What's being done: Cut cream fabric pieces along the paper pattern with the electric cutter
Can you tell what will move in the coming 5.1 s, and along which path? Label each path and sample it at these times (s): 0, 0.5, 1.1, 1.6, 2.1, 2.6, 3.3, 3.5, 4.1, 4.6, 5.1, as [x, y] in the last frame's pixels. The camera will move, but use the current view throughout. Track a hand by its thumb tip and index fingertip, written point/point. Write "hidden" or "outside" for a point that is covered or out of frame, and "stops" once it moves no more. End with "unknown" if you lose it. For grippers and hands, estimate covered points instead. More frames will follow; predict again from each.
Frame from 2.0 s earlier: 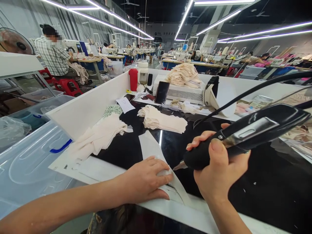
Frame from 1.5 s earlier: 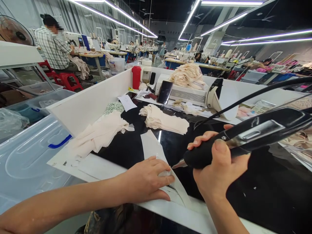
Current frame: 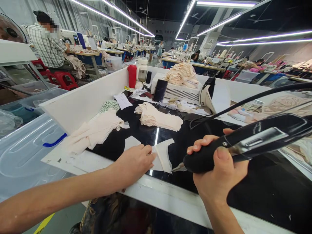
black handheld electric cutter: [248, 142] [250, 147] [250, 148] [249, 148] [247, 148] [244, 147] [235, 136] [233, 134] [235, 145] [241, 148] [240, 146]
cream fabric piece: [153, 153] [149, 155] [147, 156] [147, 156] [147, 154] [147, 154] [147, 154] [147, 154] [148, 166] [157, 165] [157, 165]
left hand: [150, 162]/[150, 162] [161, 172]/[159, 178] [167, 176]/[167, 176] [165, 179]/[166, 174] [164, 174]/[165, 174] [163, 176]/[166, 172] [163, 181]/[168, 173] [163, 181]/[168, 173] [169, 206]/[173, 181] [163, 190]/[165, 175] [161, 190]/[166, 177]
right hand: [212, 141]/[225, 134] [212, 145]/[225, 136] [213, 146]/[227, 136] [212, 147]/[225, 137] [212, 147]/[226, 138] [213, 146]/[226, 136] [204, 136]/[219, 129] [205, 133]/[220, 128] [205, 143]/[222, 133] [208, 145]/[224, 136] [208, 145]/[223, 135]

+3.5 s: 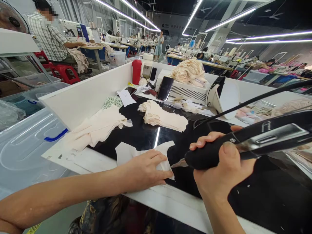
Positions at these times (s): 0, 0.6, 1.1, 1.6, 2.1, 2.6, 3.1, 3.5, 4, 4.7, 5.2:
black handheld electric cutter: [251, 140] [255, 154] [262, 158] [261, 155] [265, 158] [262, 156] [260, 156] [257, 150] [245, 146] [235, 130] [235, 129]
cream fabric piece: [149, 153] [150, 165] [159, 165] [160, 165] [157, 160] stops
left hand: [165, 183]/[171, 175] [170, 208]/[175, 183] [164, 191]/[167, 176] [162, 191]/[168, 179] [157, 179]/[162, 167] [158, 180]/[163, 169] [156, 189]/[164, 175] [157, 190]/[166, 175] [157, 191]/[167, 177] [156, 189]/[165, 175] [155, 187]/[165, 173]
right hand: [218, 137]/[234, 132] [218, 148]/[237, 138] [222, 151]/[238, 141] [222, 151]/[238, 140] [228, 152]/[241, 141] [223, 153]/[237, 142] [222, 153]/[235, 142] [223, 147]/[237, 138] [211, 143]/[227, 135] [205, 129]/[211, 129] [204, 129]/[209, 128]

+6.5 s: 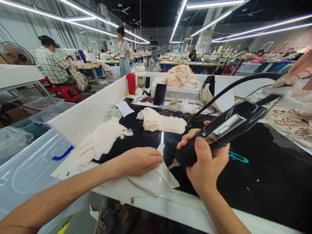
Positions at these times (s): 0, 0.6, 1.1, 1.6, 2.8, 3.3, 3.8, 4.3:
black handheld electric cutter: [224, 128] [225, 130] [227, 130] [219, 128] [212, 122] [213, 122] stops
cream fabric piece: [154, 179] [154, 181] [155, 182] stops
left hand: [160, 165]/[163, 163] [160, 178]/[165, 170] [160, 179]/[166, 171] [163, 179]/[168, 172] [165, 181]/[170, 171] [165, 182]/[170, 172] [165, 172]/[166, 166] [160, 160]/[165, 162]
right hand: [193, 134]/[203, 129] [195, 134]/[207, 129] [194, 135]/[209, 128] [194, 130]/[209, 123] [189, 125]/[205, 118] [190, 125]/[205, 119] [187, 126]/[202, 120] [189, 127]/[203, 121]

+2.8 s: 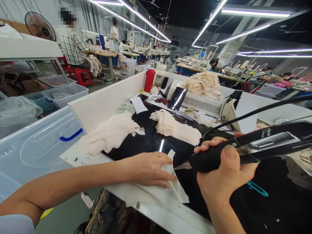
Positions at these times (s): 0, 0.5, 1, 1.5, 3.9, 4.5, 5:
black handheld electric cutter: [251, 146] [253, 146] [252, 147] [255, 149] outside stops
cream fabric piece: [161, 189] [160, 190] [162, 190] [160, 188] [186, 188] [176, 162] [179, 129]
left hand: [170, 189]/[176, 180] [169, 190]/[175, 180] [171, 181]/[172, 174] [167, 166]/[171, 169] [181, 160]/[177, 160] [176, 141]/[170, 146] [172, 105]/[164, 114]
right hand: [222, 142]/[238, 137] [222, 141]/[238, 138] [218, 142]/[234, 138] [220, 144]/[236, 141] [186, 173]/[177, 179] [174, 137]/[168, 145] [185, 126]/[183, 127]

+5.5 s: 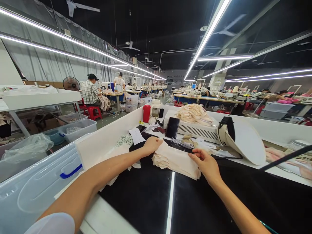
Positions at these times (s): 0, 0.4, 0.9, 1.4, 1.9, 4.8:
cream fabric piece: hidden hidden [112, 164] [114, 168] [113, 169] [184, 227]
left hand: [165, 142]/[161, 142] [165, 145]/[162, 145] [128, 146]/[126, 144] [127, 156]/[124, 154] [125, 157]/[124, 161] [180, 233]/outside
right hand: [189, 153]/[191, 153] [184, 161]/[182, 160] [168, 174]/[166, 171] [162, 188]/[159, 188] [157, 192]/[156, 192] unknown

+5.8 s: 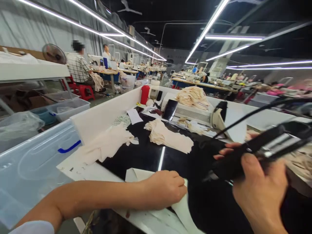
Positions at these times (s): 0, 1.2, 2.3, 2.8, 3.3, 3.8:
black handheld electric cutter: [261, 151] [250, 157] [246, 156] stops
cream fabric piece: [171, 196] [165, 196] stops
left hand: [177, 191]/[176, 195] [175, 194]/[176, 199] stops
right hand: [239, 150]/[251, 146] [236, 153]/[233, 146] [229, 154]/[231, 149] [232, 155]/[232, 147] [232, 156]/[234, 148] [228, 155]/[232, 148]

